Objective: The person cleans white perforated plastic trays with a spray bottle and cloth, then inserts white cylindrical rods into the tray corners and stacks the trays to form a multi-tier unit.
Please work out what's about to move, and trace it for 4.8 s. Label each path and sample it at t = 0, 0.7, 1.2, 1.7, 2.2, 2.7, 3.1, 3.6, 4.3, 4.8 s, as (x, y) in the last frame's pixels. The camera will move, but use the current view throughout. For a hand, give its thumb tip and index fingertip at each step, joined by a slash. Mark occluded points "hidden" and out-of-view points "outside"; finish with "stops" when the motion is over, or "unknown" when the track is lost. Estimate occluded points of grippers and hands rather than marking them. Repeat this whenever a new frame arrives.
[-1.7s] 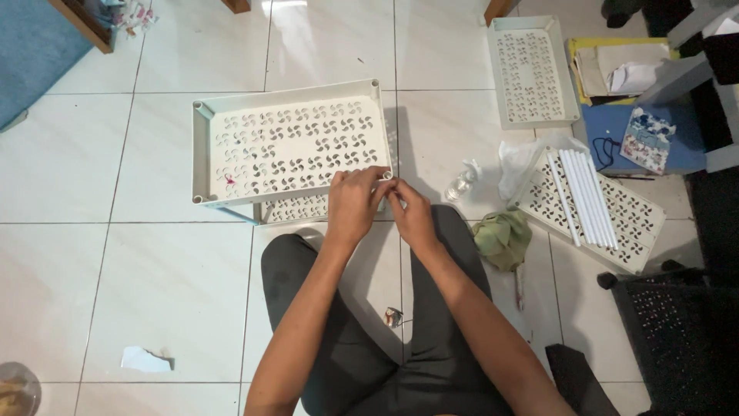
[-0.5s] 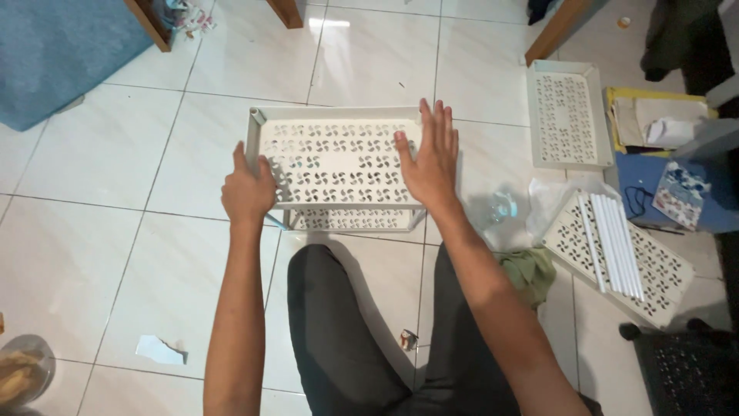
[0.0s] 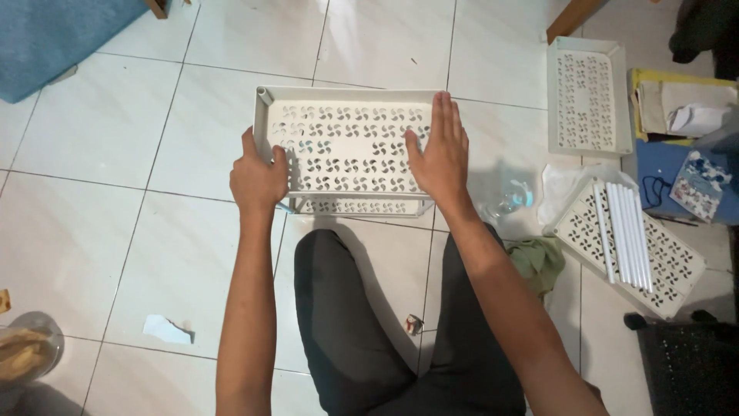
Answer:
white perforated two-tier tray rack: (352, 147) (349, 127) (348, 139) (362, 149) (394, 147) (435, 149) (422, 143) (419, 150) (421, 148) (431, 149)
white plastic rod: (604, 233) (604, 233) (604, 233) (604, 233) (604, 233) (602, 225) (671, 184) (496, 162) (383, 132) (367, 129)
left hand: (277, 149)/(252, 128) (276, 143)/(248, 121) (278, 149)/(255, 135) (284, 154)/(267, 137) (316, 154)/(290, 122) (354, 154)/(326, 112) (312, 165)/(323, 156) (324, 175)/(341, 172) (323, 171)/(349, 186) (343, 199)/(354, 211)
right hand: (406, 132)/(438, 94) (419, 30)/(434, 24) (416, 84)/(439, 58) (412, 135)/(436, 102) (535, 181)/(544, 173) (603, 258)/(610, 248) (625, 207)/(623, 193) (439, 185)/(458, 167) (373, 107)/(380, 148) (348, 114)/(362, 153)

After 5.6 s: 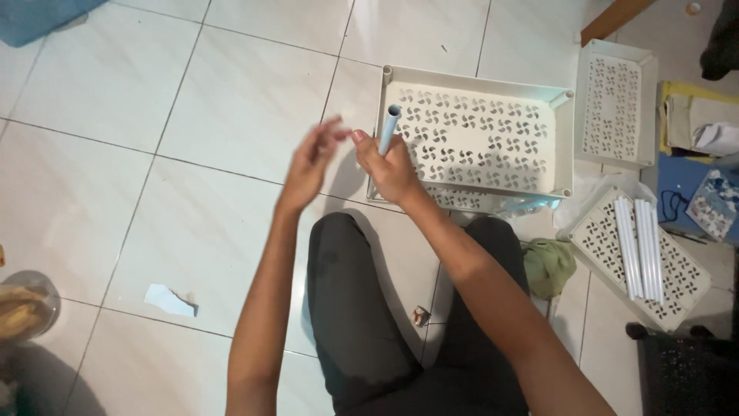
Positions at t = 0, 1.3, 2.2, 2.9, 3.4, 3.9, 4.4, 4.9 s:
white perforated two-tier tray rack: (471, 136) (439, 127) (444, 123) (446, 128) (443, 128) (451, 125) (443, 127) (444, 131)
white plastic rod: (385, 141) (343, 115) (356, 118) stops
white plastic rod: hidden hidden (659, 228) outside outside outside (718, 175) (641, 176)
left hand: (334, 143)/(338, 118) (349, 154)/(350, 131) (464, 145)/(460, 129) (462, 147)/(458, 133) (462, 148)/(455, 135) (469, 147)/(462, 136) (461, 149)/(454, 138) (463, 150)/(460, 142)
right hand: (362, 137)/(380, 172) (541, 212)/(547, 208) (637, 259)/(649, 260) outside (721, 185)/(726, 176) outside (683, 162)/(687, 157) (610, 151)/(597, 190)

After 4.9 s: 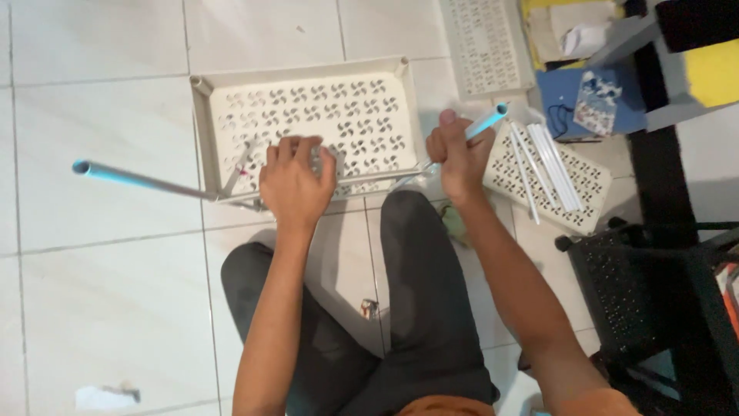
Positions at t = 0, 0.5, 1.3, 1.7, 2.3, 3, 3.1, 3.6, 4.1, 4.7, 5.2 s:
white perforated two-tier tray rack: (309, 131) (313, 129) (300, 120) (280, 118) (238, 132) (278, 122) (278, 122) (274, 128) (284, 130) (297, 137) (231, 132)
white plastic rod: (464, 136) (165, 219) stops
white plastic rod: hidden hidden (522, 139) (501, 131) (467, 143) (408, 133) (395, 133) (348, 196) (352, 186) (54, 234) (54, 234)
white plastic rod: hidden hidden hidden hidden hidden hidden hidden hidden hidden (542, 166) (525, 165)
left hand: (323, 150)/(318, 141) (324, 158)/(325, 142) (400, 203)/(380, 168) (360, 215)/(352, 193) (298, 232)/(291, 226) (316, 209)/(323, 167) (317, 209)/(322, 166) (315, 215)/(319, 171) (313, 216)/(306, 161) (361, 264)/(352, 271) (333, 179)/(288, 132)
right hand: (449, 111)/(454, 150) (497, 155)/(499, 148) (502, 177)/(492, 172) (470, 187)/(471, 158) (435, 214)/(441, 181) (380, 121)/(397, 166) (365, 127)/(387, 168) (320, 190)/(343, 224) (320, 203)/(332, 225) (544, 188)/(559, 169) (525, 189)/(533, 179)

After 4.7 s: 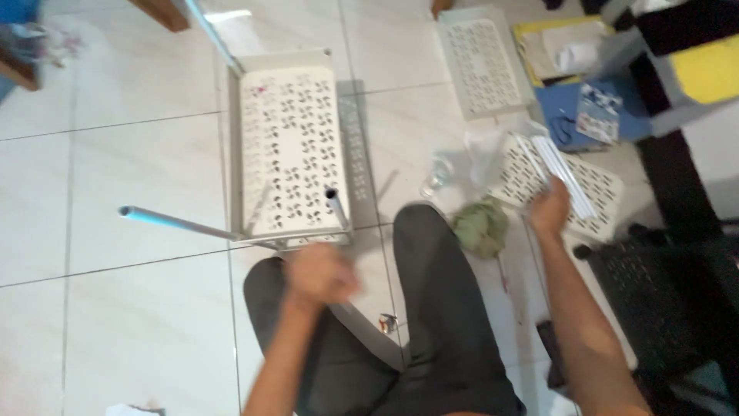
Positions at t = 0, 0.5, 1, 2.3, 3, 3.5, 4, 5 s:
white perforated two-tier tray rack: (291, 150) (232, 149) (229, 169) (226, 164) (225, 165) (232, 167) (246, 158) (260, 153)
white plastic rod: (538, 168) (522, 168) (528, 113) (389, 99) (338, 126) (337, 121) (330, 116) (330, 116)
bunch of white plastic rods: (566, 177) (566, 177) (566, 177) (566, 177) (566, 177) (566, 177) (545, 163) (544, 163)
left hand: (356, 264)/(347, 270) (328, 188)/(284, 147) (221, 196)/(218, 223) (288, 179)/(259, 145) (291, 182)/(262, 149) (289, 181)/(266, 147) (346, 165)/(330, 162) (344, 160)/(333, 153)
right hand: (542, 188)/(554, 168) (524, 191)/(531, 181) (498, 152)/(517, 127) (389, 75)/(395, 115) (326, 118)/(344, 154) (324, 140)/(326, 137) (542, 182)/(547, 166) (528, 188)/(543, 173)

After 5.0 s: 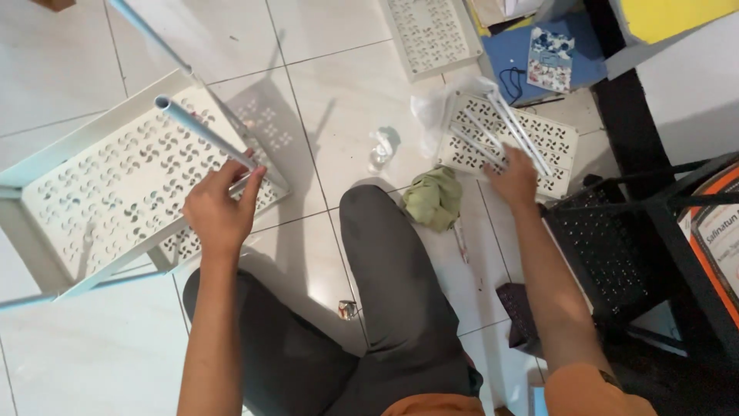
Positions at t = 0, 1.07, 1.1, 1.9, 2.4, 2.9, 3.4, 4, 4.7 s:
white perforated two-tier tray rack: (125, 191) (162, 174) (163, 176) (165, 169) (106, 216) (24, 307) stops
white plastic rod: (25, 303) (25, 303) (25, 303) (25, 303) (25, 303) outside (103, 217) (141, 213) (128, 234)
bunch of white plastic rods: (508, 133) (479, 198) (479, 201) (471, 225) stops
white perforated plastic tray: (508, 144) (508, 144) (508, 144) (504, 137) (523, 124) (425, 20) outside outside outside
left hand: (262, 169)/(248, 161) (260, 169)/(247, 158) (260, 169)/(248, 158) (254, 169)/(243, 158) (249, 181)/(228, 164) outside outside/(28, 268) outside/(63, 282) outside
right hand: (492, 164)/(506, 146) (493, 213)/(491, 193) (492, 219)/(489, 199) (503, 157)/(488, 161) (502, 156)/(493, 158) (422, 145)/(447, 114) (130, 182)/(106, 154) (108, 191)/(50, 151) (127, 175)/(97, 132)

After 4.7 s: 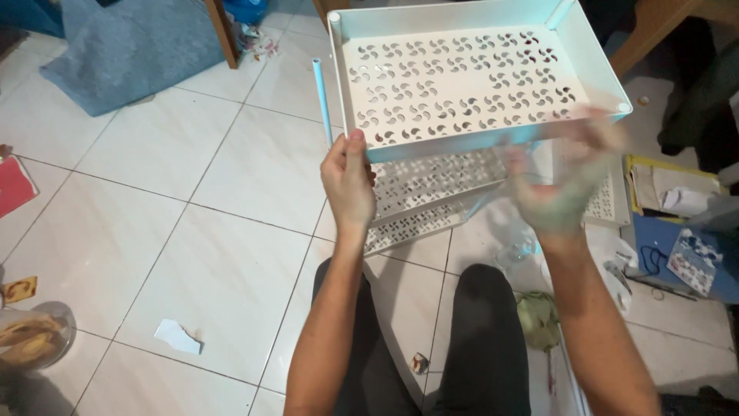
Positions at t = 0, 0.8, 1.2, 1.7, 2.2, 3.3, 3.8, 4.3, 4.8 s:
white perforated two-tier tray rack: (430, 179) (431, 191) (437, 183) (436, 190) (434, 197) (448, 195) (448, 199) (446, 202) (432, 183)
white plastic rod: (359, 198) (349, 203) (345, 202) (340, 200) (333, 196) (335, 194) (338, 197) (338, 197) (329, 161)
white plastic rod: hidden (521, 201) (542, 192) (537, 193) (527, 213) (547, 200) (542, 206) (539, 210) (514, 209)
white perforated plastic tray: (464, 83) (465, 97) (455, 80) (458, 95) (461, 105) (477, 102) (477, 103) (476, 106) (457, 86)
left hand: (355, 132)/(368, 160) (325, 144)/(343, 155) (310, 141)/(329, 139) (305, 131)/(327, 134) (300, 135)/(317, 130) (304, 129)/(328, 136) (307, 123)/(332, 133) (303, 123)/(335, 139) (299, 86)/(302, 65)
right hand: (511, 148)/(583, 121) (583, 169)/(558, 171) (575, 167)/(563, 183) (573, 174)/(548, 176) (583, 186)/(557, 181) (634, 157)/(550, 168) (637, 157)/(557, 169) (618, 160)/(561, 179) (566, 185)/(529, 182)

